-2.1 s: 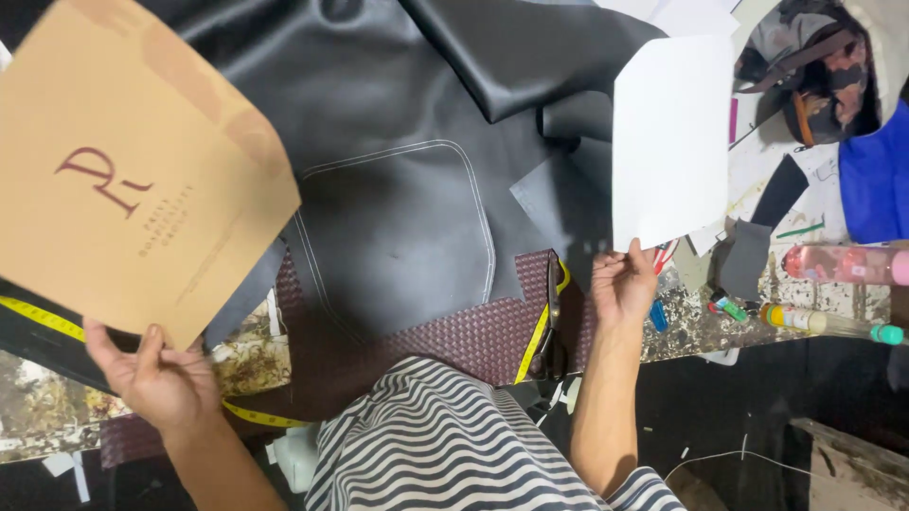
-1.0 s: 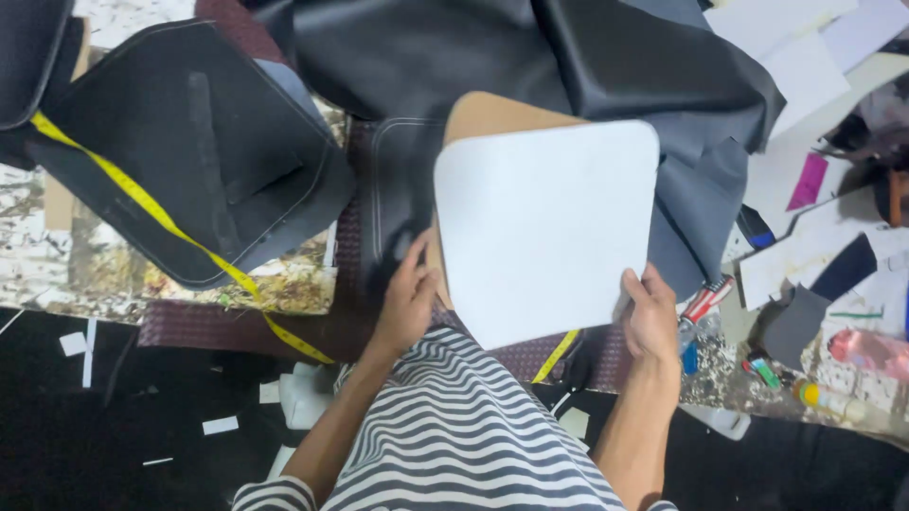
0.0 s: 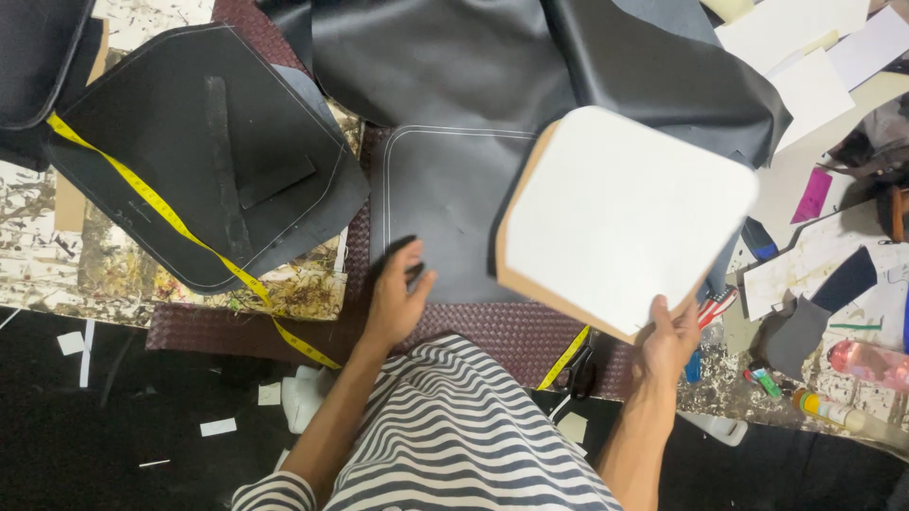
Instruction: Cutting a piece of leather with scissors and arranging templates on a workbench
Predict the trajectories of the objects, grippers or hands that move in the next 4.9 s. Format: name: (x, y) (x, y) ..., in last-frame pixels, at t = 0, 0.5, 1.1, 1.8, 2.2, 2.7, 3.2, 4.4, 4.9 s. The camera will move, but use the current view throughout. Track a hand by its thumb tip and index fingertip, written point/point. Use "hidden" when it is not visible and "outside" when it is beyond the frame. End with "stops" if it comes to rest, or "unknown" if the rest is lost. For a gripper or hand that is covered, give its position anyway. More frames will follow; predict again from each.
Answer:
tan cardboard template with logo: (604, 234) (700, 237) (674, 238) (695, 248) (759, 271) (713, 244) (652, 214) (756, 204) (718, 244)
white card template: (629, 220) (725, 235) (698, 235) (719, 248) (784, 274) (739, 244) (670, 211) (785, 203) (741, 242)
large black leather sheet: (497, 88) (497, 88) (497, 88) (497, 88) (497, 88) (501, 88) (499, 80) (482, 62) (480, 70)
left hand: (434, 276)/(420, 243) (404, 258)/(381, 228) (407, 259)/(401, 234) (420, 269)/(404, 225) (417, 260)/(400, 218) (411, 255)/(401, 227) (449, 270)/(447, 229) (464, 272)/(462, 231) (424, 194)/(416, 176)
right hand: (659, 295)/(681, 276) (705, 318)/(735, 324) (687, 321)/(717, 323) (701, 333)/(732, 335) (738, 346)/(774, 359) (708, 326)/(739, 335) (664, 295)/(667, 284) (752, 293)/(768, 280) (721, 316)/(738, 358)

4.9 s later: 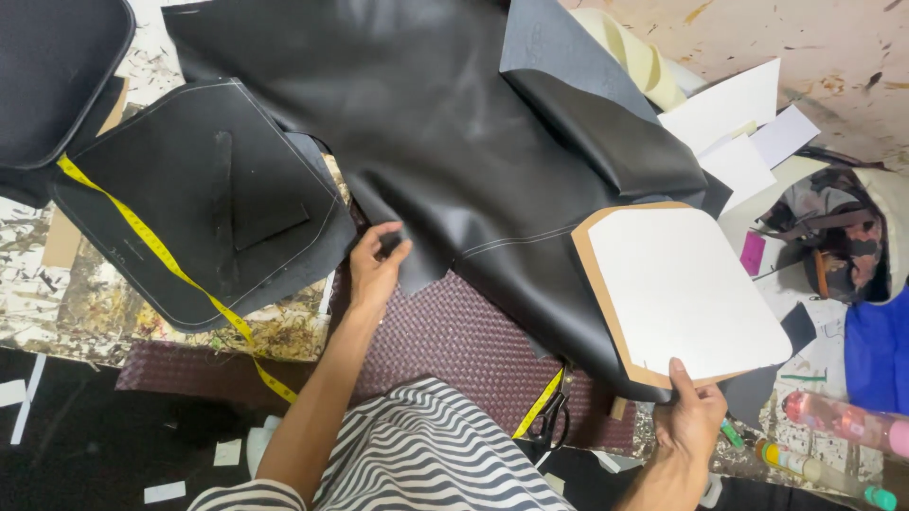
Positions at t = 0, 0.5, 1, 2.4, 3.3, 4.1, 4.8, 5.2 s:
tan cardboard template with logo: (668, 295) (654, 325) (496, 221) (535, 202) (496, 230) (510, 244) (486, 171) (484, 183)
white card template: (686, 294) (678, 318) (508, 210) (533, 188) (497, 215) (425, 204) (449, 274) (524, 336)
large black leather sheet: (462, 142) (449, 163) (450, 90) (497, 104) (595, 181) stops
left hand: (408, 245)/(402, 228) (389, 277)/(373, 238) (391, 266)/(378, 239) (452, 244)/(434, 209) (447, 207)/(440, 169) (358, 239)/(341, 228) (367, 309)/(357, 292) (449, 332)/(441, 316)
right hand: (675, 361)/(692, 400) (680, 400)/(696, 443) (550, 274)/(556, 270) (697, 188)/(721, 168) (527, 247)/(570, 217) (512, 292)/(555, 268) (522, 261)/(541, 237) (654, 326)/(601, 314)

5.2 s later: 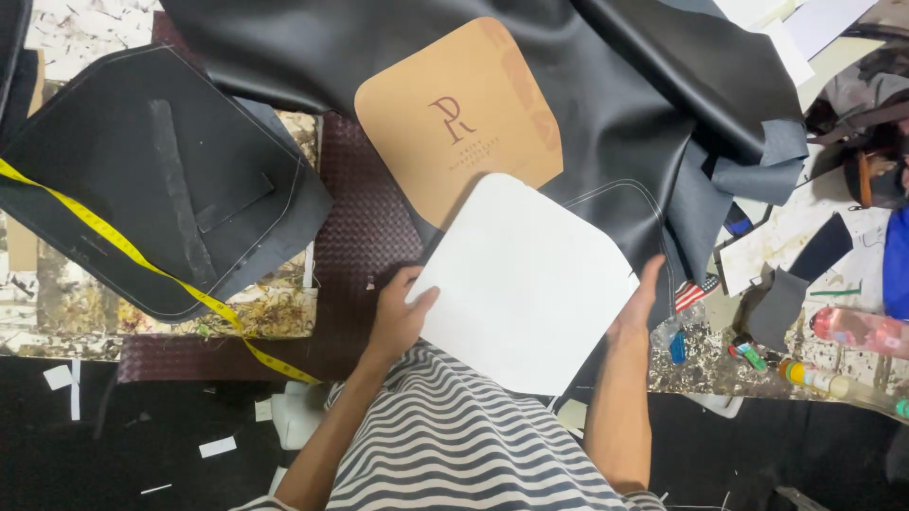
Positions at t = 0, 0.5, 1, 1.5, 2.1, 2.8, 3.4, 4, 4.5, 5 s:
tan cardboard template with logo: (459, 122) (459, 122) (459, 122) (459, 122) (459, 122) (459, 122) (459, 122) (459, 122) (470, 107) (391, 40)
white card template: (518, 284) (603, 316) (537, 309) (557, 303) (556, 300) (556, 322) (554, 328) (546, 344) (766, 316) (848, 237)
large black leather sheet: (561, 78) (561, 78) (561, 78) (561, 78) (561, 78) (561, 78) (561, 78) (598, 112) (602, 122) (527, 127)
left hand: (437, 289)/(428, 272) (426, 212)/(408, 170) (448, 212)/(427, 162) (451, 202)/(437, 151) (450, 201)/(435, 149) (449, 201)/(435, 150) (449, 203)/(436, 151) (390, 133)/(333, 121) (383, 86)/(356, 115) outside
right hand: (661, 259)/(604, 250) (672, 313)/(696, 305) (592, 308)/(624, 287) (511, 265)/(531, 228) (486, 281)/(499, 245) (502, 296)/(519, 266) (501, 301)/(519, 270) (576, 286)/(590, 276) (783, 400)/(792, 397) (749, 310)/(780, 319)

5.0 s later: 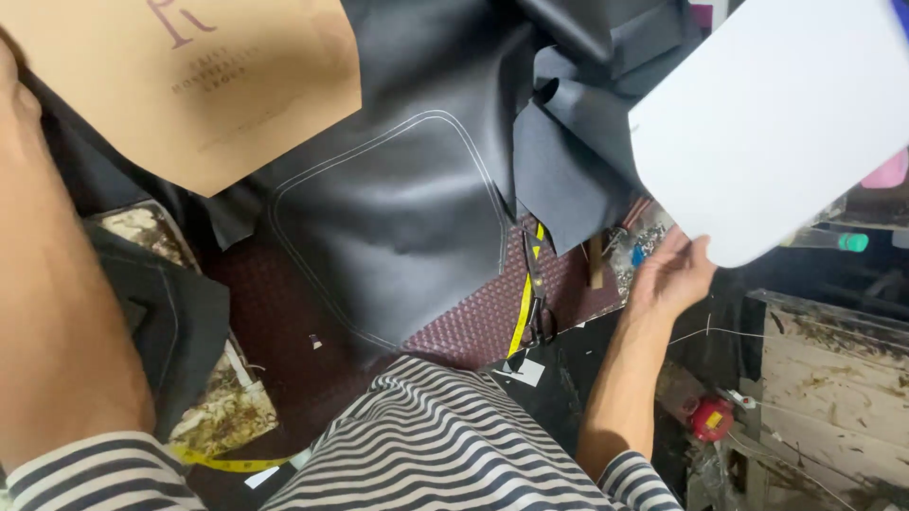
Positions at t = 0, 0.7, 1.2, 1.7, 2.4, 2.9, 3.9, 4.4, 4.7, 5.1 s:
tan cardboard template with logo: (192, 57) (244, 93) (146, 216) (298, 195) (389, 252) (400, 244) (396, 247) (397, 238) (395, 239) (395, 227)
white card template: (781, 121) (628, 99) stops
large black leather sheet: (412, 85) (424, 83) (384, 95) (313, 94) (313, 94) (313, 94) (303, 70) (316, 126) stops
left hand: (35, 5)/(37, 18) (119, 81)/(44, 91) (4, 161)/outside (415, 330)/(419, 299) (340, 314)/(330, 299) (349, 304)/(331, 292) (372, 255)/(270, 190) (373, 259)/(275, 195) (301, 252)/(241, 209) (318, 283)/(275, 232)
right hand: (698, 234)/(729, 223) (420, 197)/(437, 143) (422, 258)/(430, 211) (439, 278)/(428, 249) (497, 204)/(484, 188) (529, 220)/(523, 193) (568, 147)/(586, 98) (452, 183)/(458, 134) (448, 184)/(455, 129) (437, 180)/(445, 119)

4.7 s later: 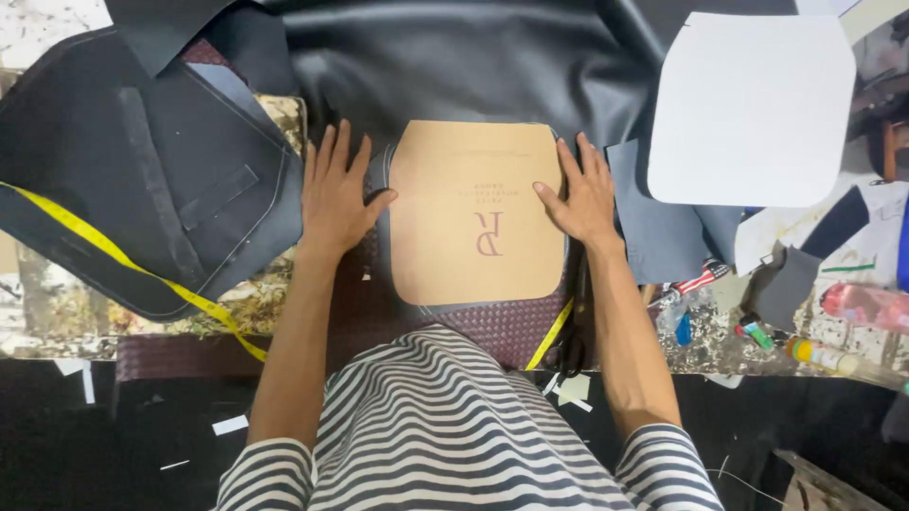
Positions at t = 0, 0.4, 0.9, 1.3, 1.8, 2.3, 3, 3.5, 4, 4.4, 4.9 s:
left hand: (397, 193)/(366, 140) (399, 225)/(383, 170) (400, 233)/(393, 179) (411, 249)/(397, 176) (406, 248)/(391, 176) (405, 246)/(393, 175) (402, 247)/(389, 174) (398, 235)/(384, 174) (399, 221)/(391, 178) (402, 217)/(391, 177) (403, 216)/(397, 181)
right hand: (537, 187)/(560, 144) (529, 181)/(555, 133) (481, 247)/(497, 209) (477, 270)/(496, 244) (473, 288)/(493, 259) (472, 288)/(493, 258) (538, 297)/(530, 277) (528, 297)/(525, 282) (518, 302)/(516, 286) (503, 312)/(515, 284) (503, 313)/(512, 284)

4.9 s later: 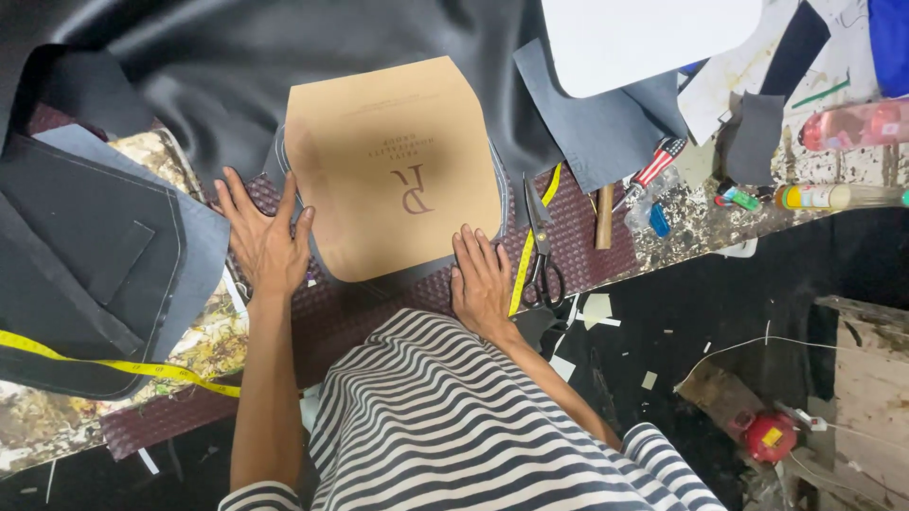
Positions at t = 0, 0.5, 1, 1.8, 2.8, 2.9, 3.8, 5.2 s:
tan cardboard template with logo: (392, 169) (389, 166) (390, 164) (390, 164) (394, 163) (394, 164) (377, 117) (401, 127)
left hand: (311, 209)/(292, 175) (313, 209)/(290, 174) (308, 209)/(287, 177) (342, 200)/(320, 155) (336, 206)/(314, 136) (336, 206)/(314, 136) (193, 149)/(181, 160) (325, 200)/(297, 172)
right hand: (454, 268)/(454, 236) (450, 268)/(457, 231) (447, 269)/(454, 230) (444, 266)/(448, 234) (447, 266)/(445, 240) (447, 267)/(445, 240) (513, 254)/(489, 236) (432, 228)/(428, 231)

